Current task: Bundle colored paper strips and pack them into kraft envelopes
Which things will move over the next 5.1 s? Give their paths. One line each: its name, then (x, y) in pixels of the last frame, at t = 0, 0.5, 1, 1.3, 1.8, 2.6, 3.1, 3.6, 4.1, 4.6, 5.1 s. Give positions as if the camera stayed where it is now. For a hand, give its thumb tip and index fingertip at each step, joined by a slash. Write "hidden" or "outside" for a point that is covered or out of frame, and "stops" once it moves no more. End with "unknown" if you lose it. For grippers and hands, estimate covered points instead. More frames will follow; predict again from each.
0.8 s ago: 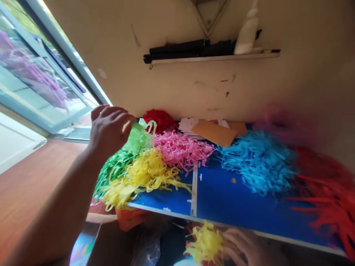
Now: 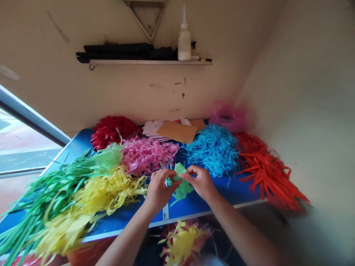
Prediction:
light green fringed paper sheet: (181, 183) (182, 181) (167, 192) (181, 194) (181, 194) (184, 191) (186, 190) (186, 190) (187, 187) stops
left hand: (176, 178)/(174, 177) (170, 178)/(181, 171) (161, 204)/(175, 190) (179, 205)/(187, 193) (160, 205)/(165, 192) (175, 190)/(173, 196) (175, 188)/(174, 185) (177, 195)/(182, 194) (178, 191)/(179, 192) (177, 185)/(174, 193) (177, 187)/(180, 189)
right hand: (181, 173)/(187, 179) (186, 190)/(178, 185) unknown

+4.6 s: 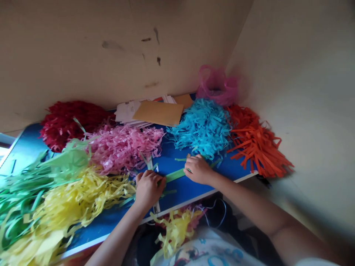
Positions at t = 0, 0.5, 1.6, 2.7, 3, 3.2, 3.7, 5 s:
light green fringed paper sheet: (175, 176) (175, 175) (175, 173) (176, 174) (178, 174) (177, 171) (184, 208) (166, 201)
left hand: (164, 177)/(163, 184) (164, 179)/(168, 179) (165, 175)/(163, 179) (168, 175)/(167, 178) (169, 177)/(175, 177) (172, 174)/(175, 176) (171, 203)/(179, 197) (166, 191)/(167, 191)
right hand: (185, 169)/(189, 172) (184, 171)/(185, 170) (185, 166)/(188, 167) (184, 169)/(187, 169) (183, 170)/(184, 172) (182, 170)/(184, 174) (178, 200)/(173, 196) (193, 153)/(190, 153)

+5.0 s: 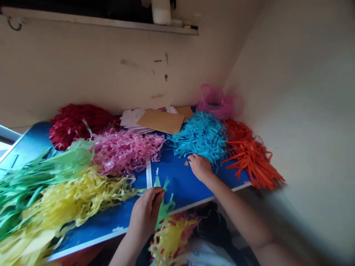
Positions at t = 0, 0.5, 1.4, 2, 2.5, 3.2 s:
light green fringed paper sheet: (163, 203) (167, 201) (170, 202) (170, 200) (172, 199) (165, 203)
left hand: (164, 193)/(165, 193) (171, 192)/(171, 192) (171, 199)/(170, 198) (174, 203)/(175, 204) (175, 205)/(178, 206) (173, 210)/(176, 211)
right hand: (191, 160)/(188, 160) (176, 189)/(175, 188) (176, 198)/(175, 193) (180, 199)/(180, 198) (181, 202)/(179, 200) (199, 217)/(198, 224)

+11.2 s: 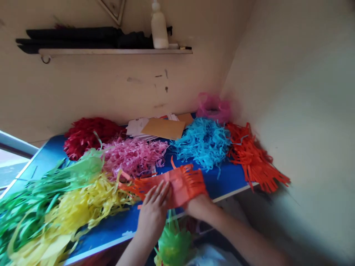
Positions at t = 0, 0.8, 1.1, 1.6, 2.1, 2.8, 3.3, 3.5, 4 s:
orange fringed paper sheet: (172, 187) (175, 189) (175, 188) (176, 187) (178, 185) (176, 183) stops
left hand: (162, 202)/(172, 188) (165, 193)/(165, 192) (166, 186)/(165, 191) (167, 187)/(166, 186) (166, 198)/(173, 193) (167, 183)/(165, 192) (166, 187)/(171, 188) (171, 188)/(173, 185) (168, 187)/(169, 190)

